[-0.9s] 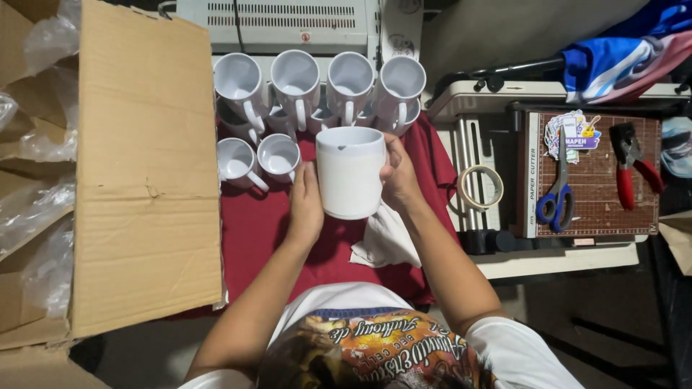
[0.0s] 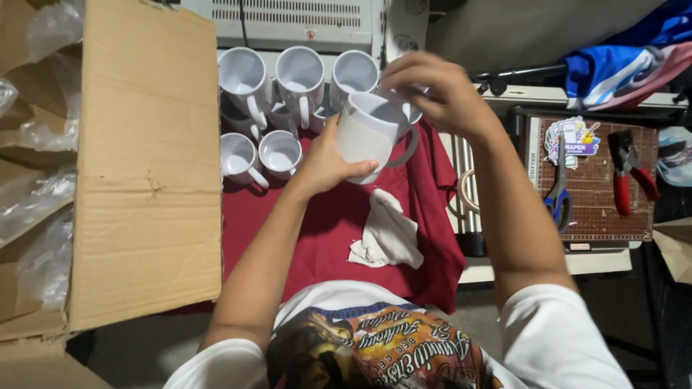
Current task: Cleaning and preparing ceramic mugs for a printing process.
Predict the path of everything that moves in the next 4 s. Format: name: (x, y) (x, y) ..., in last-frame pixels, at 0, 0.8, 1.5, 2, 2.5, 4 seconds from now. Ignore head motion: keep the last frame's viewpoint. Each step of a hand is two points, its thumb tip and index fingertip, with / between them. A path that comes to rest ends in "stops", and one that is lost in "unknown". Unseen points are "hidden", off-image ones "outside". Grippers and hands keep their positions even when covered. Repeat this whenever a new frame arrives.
white ceramic mug with paper wrap: (369, 136) (381, 156) (335, 105) (329, 107) (332, 110) (320, 156)
left hand: (375, 165)/(348, 113) (379, 183)/(369, 125) (350, 124)/(324, 93) (346, 127)/(321, 94) (352, 133)/(318, 95) (324, 191)/(311, 183)
right hand: (399, 95)/(386, 86) (373, 123)/(367, 119) (375, 116)/(375, 115) (360, 114)/(365, 110) (361, 120)/(370, 112) (328, 176)/(332, 178)

